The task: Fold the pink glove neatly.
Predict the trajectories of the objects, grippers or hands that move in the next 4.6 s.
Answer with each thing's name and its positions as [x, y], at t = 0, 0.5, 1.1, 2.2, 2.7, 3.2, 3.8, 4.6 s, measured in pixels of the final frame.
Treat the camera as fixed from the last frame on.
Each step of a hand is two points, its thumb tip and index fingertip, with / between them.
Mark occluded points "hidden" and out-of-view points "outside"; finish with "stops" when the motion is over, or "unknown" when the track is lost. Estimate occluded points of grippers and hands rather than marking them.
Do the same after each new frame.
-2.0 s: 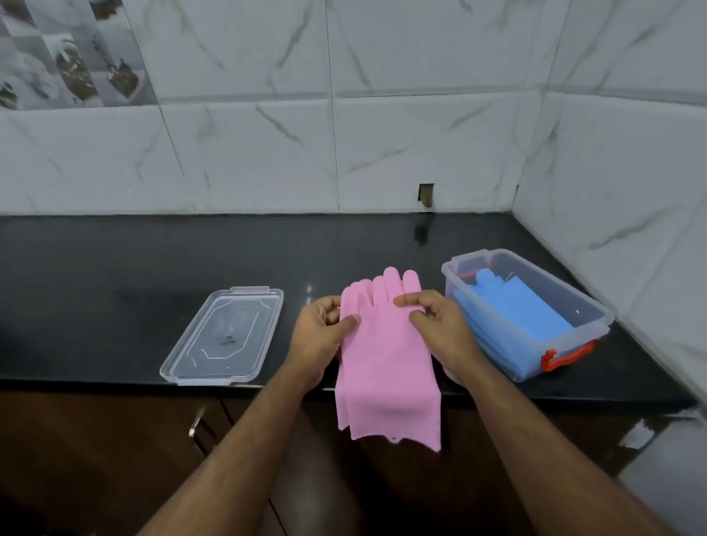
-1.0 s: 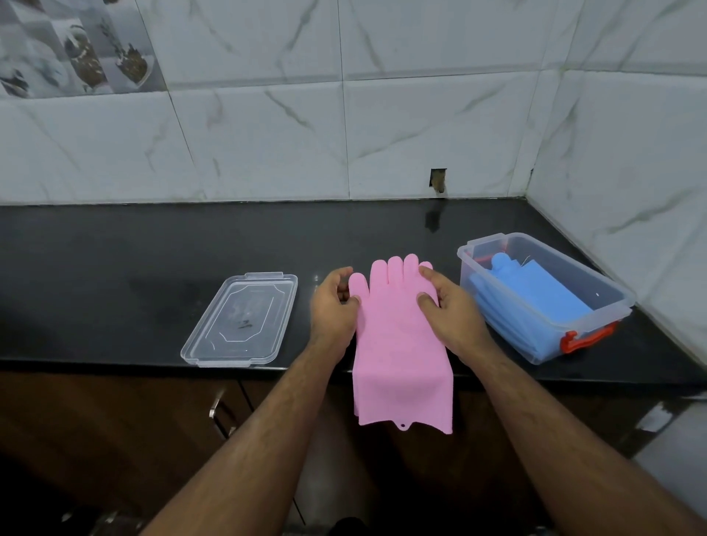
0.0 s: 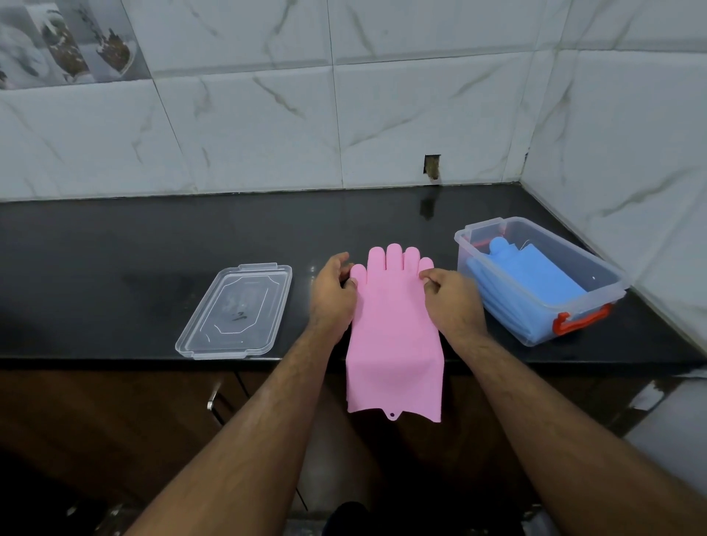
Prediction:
pink rubber gloves: [394, 329] [393, 328] [379, 291] stops
left hand: [349, 280]/[343, 256] [359, 281]/[347, 274] [335, 251]/[328, 247] [351, 322]/[319, 290] [355, 321]/[344, 304] [349, 324]/[346, 305] [354, 325]/[372, 314] [363, 316]/[372, 281]
right hand: [430, 277]/[426, 271] [422, 284]/[425, 263] [400, 255]/[403, 228] [413, 316]/[417, 300] [417, 314]/[414, 306] [421, 314]/[415, 306] [408, 326]/[392, 324] [394, 286]/[387, 277]

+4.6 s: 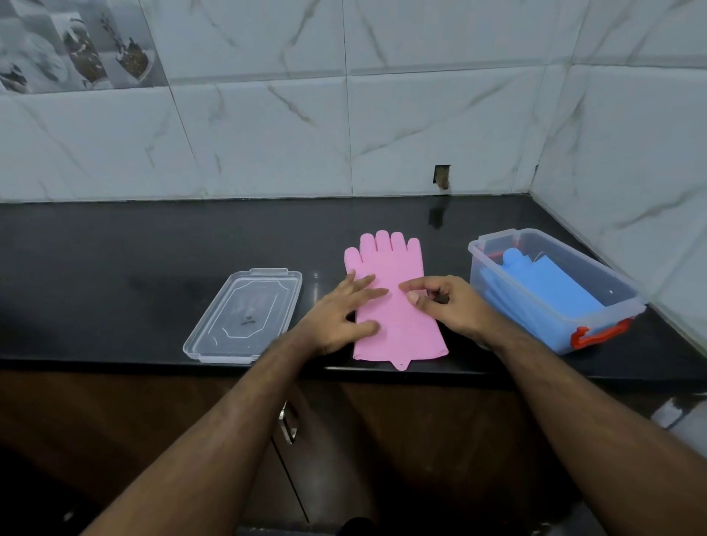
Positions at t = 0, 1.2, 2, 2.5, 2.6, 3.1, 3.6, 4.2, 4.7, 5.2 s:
pink rubber gloves: [392, 298] [388, 293] [387, 293] [387, 292] [387, 292] [388, 293] [392, 290] [420, 342] [450, 383] [452, 391]
left hand: [375, 325]/[384, 290] [369, 322]/[364, 306] [368, 320]/[366, 320] [378, 320]/[365, 306] [377, 321]/[365, 308] [373, 330]/[378, 330] [399, 368]/[380, 331] [388, 396]/[399, 380] [430, 432]/[452, 408] [462, 426]/[428, 361]
right hand: [407, 296]/[400, 287] [428, 320]/[433, 326] [440, 339]/[421, 334] [442, 339]/[431, 327] [446, 340]/[434, 328] [444, 350]/[432, 341] [445, 327]/[437, 334] [474, 412]/[465, 405] [498, 419]/[528, 370] [513, 409]/[493, 384]

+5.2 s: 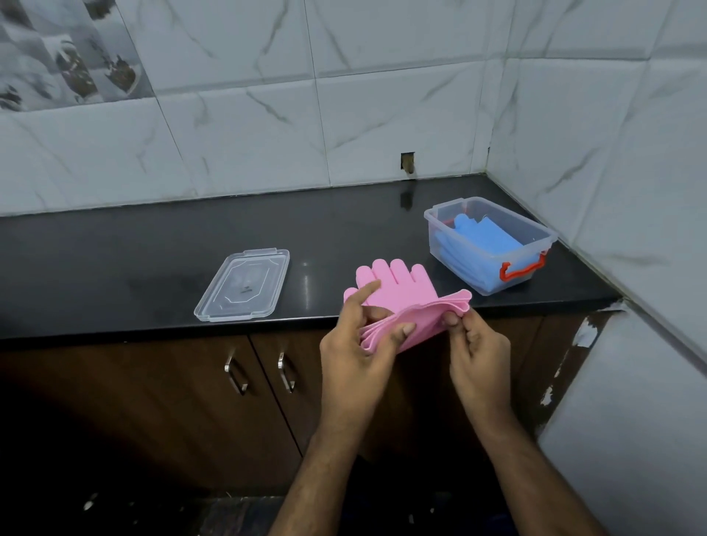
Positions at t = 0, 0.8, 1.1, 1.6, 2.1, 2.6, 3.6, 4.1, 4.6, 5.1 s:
pink rubber gloves: [402, 306] [395, 294] [390, 300] [393, 302] [406, 322] [425, 329] [436, 318] [452, 304] [470, 333] [493, 354]
left hand: [407, 324]/[380, 281] [361, 281]/[359, 309] [349, 289]/[353, 307] [351, 290]/[352, 304] [357, 314]/[362, 332] [377, 305]/[366, 346] [396, 295]/[410, 280] [400, 276]/[427, 269] [390, 298]/[449, 305] [457, 324]/[459, 322]
right hand: [447, 315]/[437, 306] [422, 262]/[425, 278] [411, 278]/[420, 286] [417, 274]/[435, 278] [424, 333]/[410, 330] [436, 329]/[449, 314] [483, 307]/[475, 299] [494, 304]/[482, 299] [506, 312]/[498, 289] [526, 329]/[523, 299]

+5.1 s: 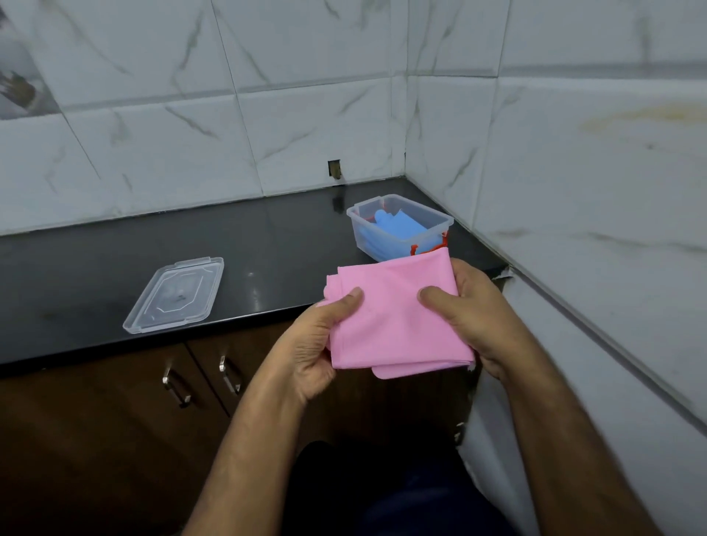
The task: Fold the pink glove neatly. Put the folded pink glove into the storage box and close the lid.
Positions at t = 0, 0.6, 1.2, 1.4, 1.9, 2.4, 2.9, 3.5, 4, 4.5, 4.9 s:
pink rubber gloves: [398, 315] [385, 221] [398, 129] [392, 128] [392, 146] [394, 168] [395, 160] [391, 181] [383, 188] [377, 175] [376, 189]
left hand: [364, 293]/[371, 294] [362, 229]/[370, 227] [370, 177]/[386, 194] [368, 167]/[375, 174] [393, 161]/[400, 166] [400, 178]/[404, 186] [399, 172]/[403, 183] [395, 195]/[392, 206] [388, 201]/[383, 212] [387, 201]/[385, 210] [388, 196]/[368, 212]
right hand: [419, 290]/[417, 267] [416, 240]/[417, 231] [420, 160]/[415, 152] [420, 171]/[419, 154] [439, 177]/[442, 179] [444, 195]/[439, 204] [446, 185]/[442, 193] [435, 205]/[432, 220] [417, 213]/[424, 230] [401, 190]/[413, 186] [400, 208]/[406, 217]

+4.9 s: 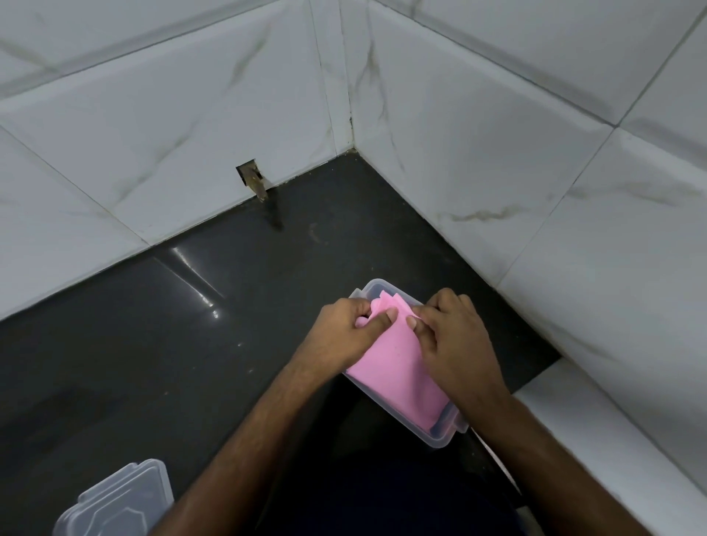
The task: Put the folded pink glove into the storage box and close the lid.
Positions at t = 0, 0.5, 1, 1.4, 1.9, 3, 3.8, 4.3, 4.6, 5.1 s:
clear plastic lid: [117, 513] [117, 513] [117, 513] [117, 513] [117, 513] outside outside [3, 495] [174, 416] [392, 378]
left hand: [393, 308]/[366, 336] [378, 330]/[384, 326] [374, 341]/[369, 338] [371, 349]/[366, 319] [362, 342]/[363, 324] [77, 510]/[83, 482] outside [172, 395]/[172, 365] [289, 385]/[276, 343] [337, 331]/[312, 309]
right hand: [412, 315]/[415, 309] [409, 318]/[414, 300] [372, 371]/[378, 304] [369, 379]/[371, 304] [371, 380]/[368, 308] [131, 516]/[129, 448] [59, 417]/[55, 433] [221, 378]/[229, 326] [315, 333]/[321, 305] [423, 308]/[420, 295]

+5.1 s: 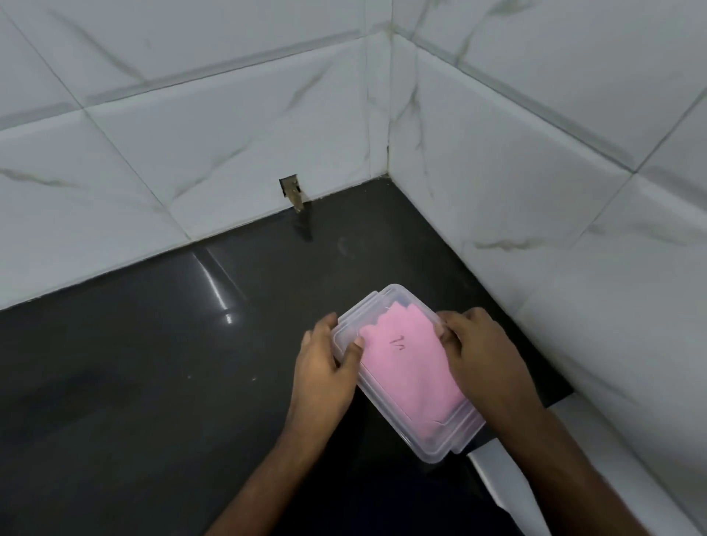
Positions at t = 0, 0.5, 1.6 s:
pink rubber gloves: [410, 368] [410, 368] [445, 308]
clear plastic lid: [411, 372] [416, 365] [444, 304]
clear storage box with red handles: [411, 377] [411, 377] [440, 314]
left hand: [358, 334]/[336, 312] [384, 343]/[353, 295] [420, 302]/[417, 272]
right hand: [441, 323]/[438, 311] [445, 326]/[446, 326] [485, 280]/[481, 277]

